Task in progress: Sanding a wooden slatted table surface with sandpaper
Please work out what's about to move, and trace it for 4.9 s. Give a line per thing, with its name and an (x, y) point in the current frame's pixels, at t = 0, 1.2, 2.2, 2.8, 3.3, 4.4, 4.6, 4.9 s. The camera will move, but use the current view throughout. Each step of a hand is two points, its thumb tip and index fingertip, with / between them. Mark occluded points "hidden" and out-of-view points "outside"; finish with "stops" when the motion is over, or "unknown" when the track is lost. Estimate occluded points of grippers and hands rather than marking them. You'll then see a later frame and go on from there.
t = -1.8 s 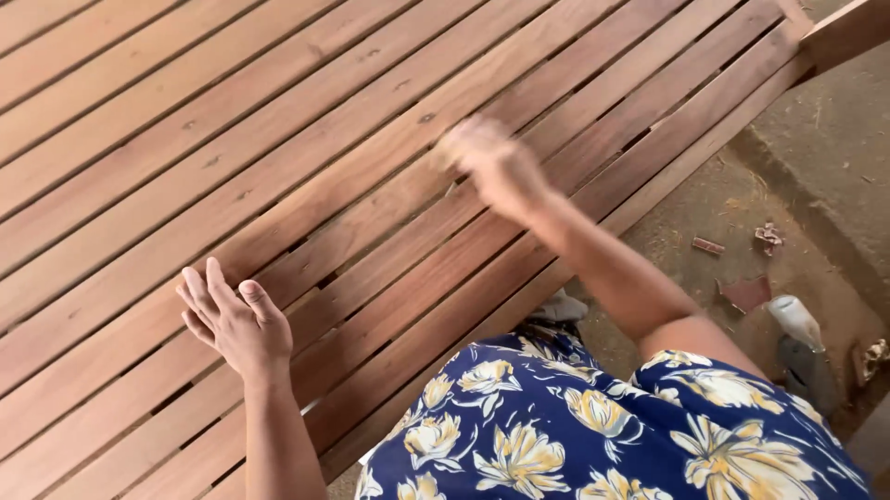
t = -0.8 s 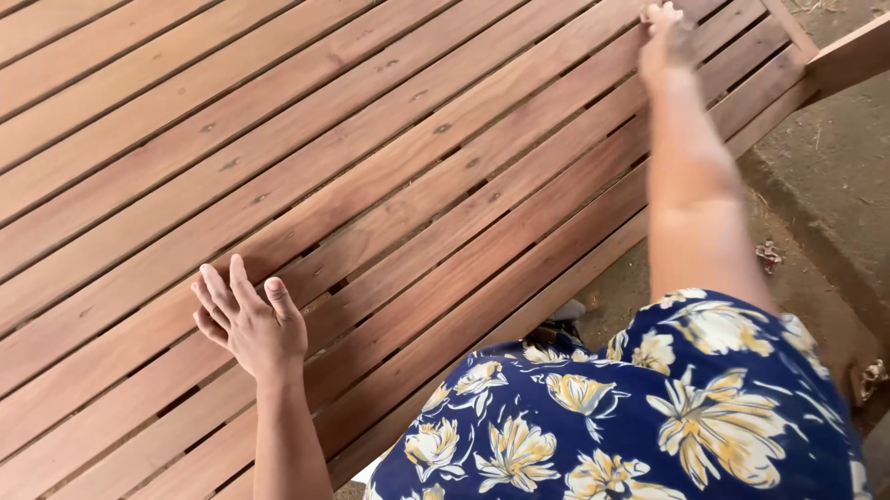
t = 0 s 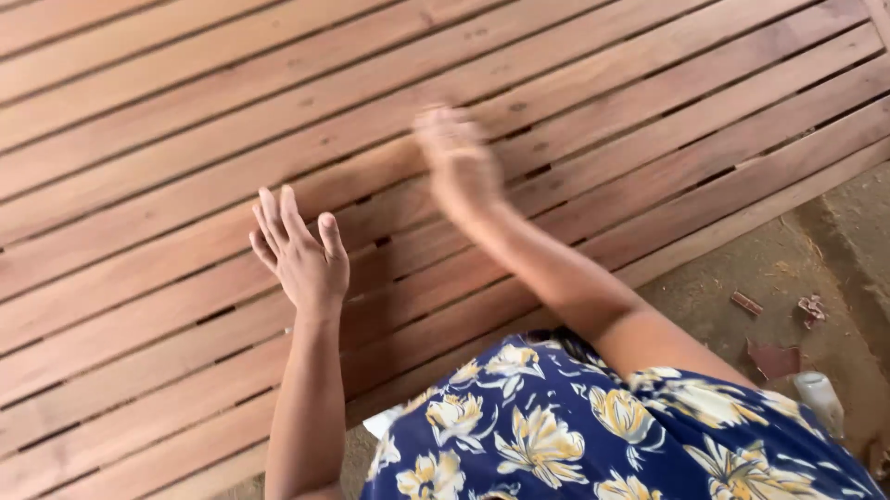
small folded piece of sandpaper: (434, 122) (65, 251) (56, 242) (107, 218) (242, 212) (302, 153) (385, 192) (112, 314)
left hand: (328, 215)/(287, 187) (88, 262)/(69, 246) (73, 263)/(67, 234) (116, 240)/(127, 213) (248, 239)/(260, 209) (311, 197)/(311, 163) (380, 239)/(396, 199) (150, 316)/(129, 298)
right hand: (444, 124)/(427, 122) (508, 53)/(516, 12) (483, 55)/(479, 10) (483, 57)/(481, 11) (486, 58)/(486, 11) (472, 58)/(461, 14) (479, 50)/(474, 7) (476, 50)/(471, 10)

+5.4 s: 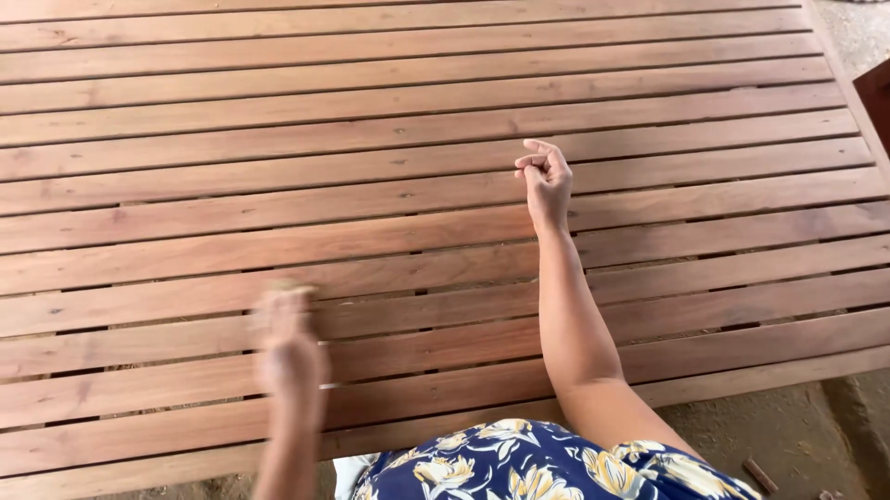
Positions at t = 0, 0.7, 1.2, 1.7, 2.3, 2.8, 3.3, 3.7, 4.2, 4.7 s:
small folded piece of sandpaper: (289, 293) (412, 268) (350, 232) (230, 246) (294, 242) (436, 234) (603, 193) (384, 230) (669, 203) (625, 223)
left hand: (292, 322)/(292, 285) (401, 303)/(411, 273) (353, 262)/(349, 237) (271, 258)/(266, 248) (303, 278)/(300, 245) (324, 252)/(300, 238) (345, 249)/(315, 233) (347, 249)/(317, 232) (349, 247)/(321, 230) (348, 244)/(325, 229)
right hand: (530, 169)/(525, 142) (513, 174)/(503, 152) (501, 176)/(488, 167) (500, 180)/(489, 166) (437, 209)/(428, 189) (454, 252)/(439, 232) (588, 201)/(603, 185) (390, 261)/(387, 229) (650, 210)/(664, 198) (609, 241)/(631, 223)

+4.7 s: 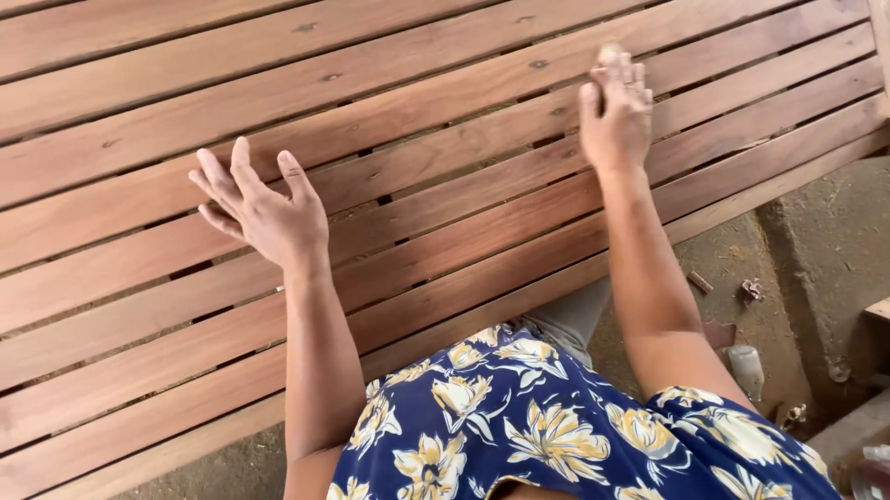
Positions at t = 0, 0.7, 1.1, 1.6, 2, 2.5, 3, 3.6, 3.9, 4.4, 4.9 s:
small folded piece of sandpaper: (608, 60) (684, 57) (343, 176) (361, 149) (614, 32) (531, 32) (446, 79) (281, 133) (523, 77) (226, 152) (577, 52)
left hand: (280, 157)/(242, 143) (231, 167)/(205, 150) (254, 172)/(252, 154) (279, 165)/(254, 149) (286, 164)/(262, 147) (282, 166)/(259, 150) (286, 164)/(256, 145) (244, 151)/(223, 138) (238, 163)/(220, 143) (201, 176)/(190, 140) (216, 164)/(205, 139)
right hand: (591, 86)/(612, 59) (665, 71)/(660, 66) (387, 192)/(354, 175) (379, 173)/(373, 163) (600, 36)/(621, 7) (542, 37)/(554, 12) (432, 113)/(420, 90) (333, 132)/(322, 112) (488, 103)/(470, 90) (247, 200)/(218, 185) (607, 68)/(600, 42)

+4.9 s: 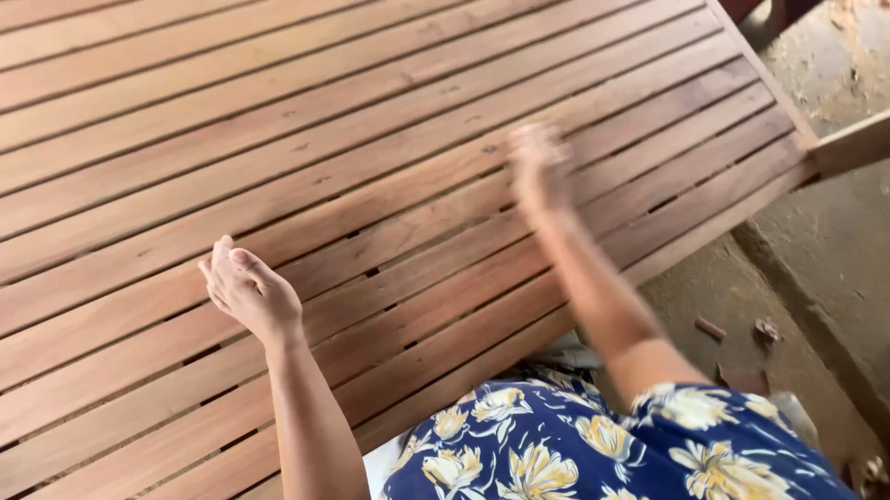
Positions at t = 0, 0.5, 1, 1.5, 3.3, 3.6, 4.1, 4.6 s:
small folded piece of sandpaper: (528, 139) (434, 185) (292, 267) (565, 149) (331, 201) (163, 279) (315, 201) (336, 153)
left hand: (235, 254)/(227, 238) (229, 258)/(221, 240) (234, 264)/(232, 242) (266, 242)/(251, 234) (347, 229)/(342, 197) (189, 306)/(175, 263) (328, 226)/(328, 185) (355, 187)/(335, 155)
right hand: (555, 147)/(545, 129) (433, 218)/(409, 201) (308, 307)/(271, 299) (537, 174)/(537, 170) (428, 146)/(425, 125) (418, 154)/(413, 135) (410, 156)/(405, 137) (421, 143)/(415, 127)

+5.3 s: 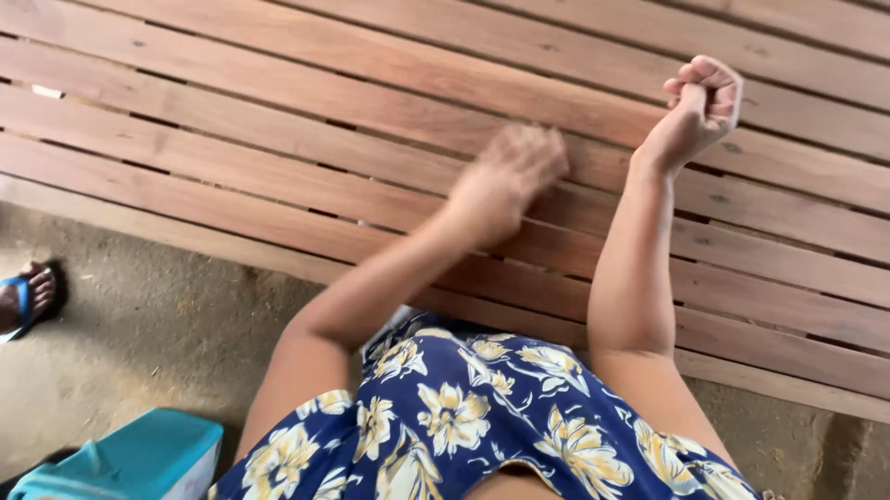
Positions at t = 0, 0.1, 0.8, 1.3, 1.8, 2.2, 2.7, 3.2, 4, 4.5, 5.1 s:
small folded piece of sandpaper: (540, 144) (526, 164) (576, 161) (589, 207) (506, 233) (845, 313) (581, 236) (446, 202) (731, 312) (422, 239) (371, 209)
left hand: (498, 171)/(546, 128) (492, 203)/(545, 170) (582, 169)/(596, 123) (461, 76)/(469, 48) (532, 103)/(524, 69) (545, 148)/(542, 98) (504, 89)/(499, 98) (479, 88)/(509, 81) (497, 92)/(523, 83) (465, 106)/(447, 143) (266, 154)/(238, 130)
right hand: (688, 90)/(698, 64) (682, 92)/(693, 65) (575, 172)/(583, 129) (609, 224)/(598, 195) (544, 250)/(528, 228) (818, 324)/(813, 298) (590, 261)/(574, 236) (475, 238)/(464, 208) (717, 330)/(705, 310) (450, 272)/(428, 243) (582, 140)/(574, 119)

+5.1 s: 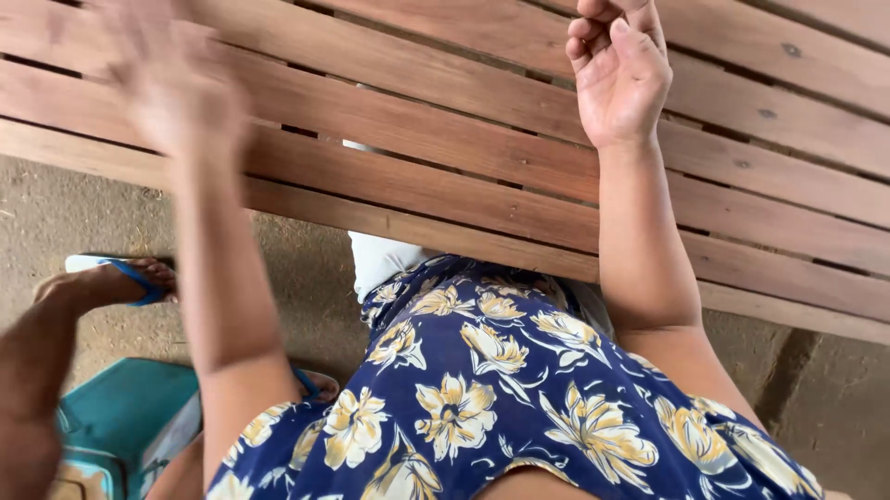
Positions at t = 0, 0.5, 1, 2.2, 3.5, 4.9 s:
small folded piece of sandpaper: (348, 122) (293, 89) (461, 124) (92, 21) outside (127, 120)
left hand: (199, 42)/(153, 5) (334, 126)/(314, 72) (454, 153)/(470, 89) (152, 30)/outside (109, 8)/outside (168, 139)/(153, 87)
right hand: (617, 29)/outside (613, 25)/outside (600, 18)/outside (591, 21)/outside (591, 14)/outside (591, 13)/outside

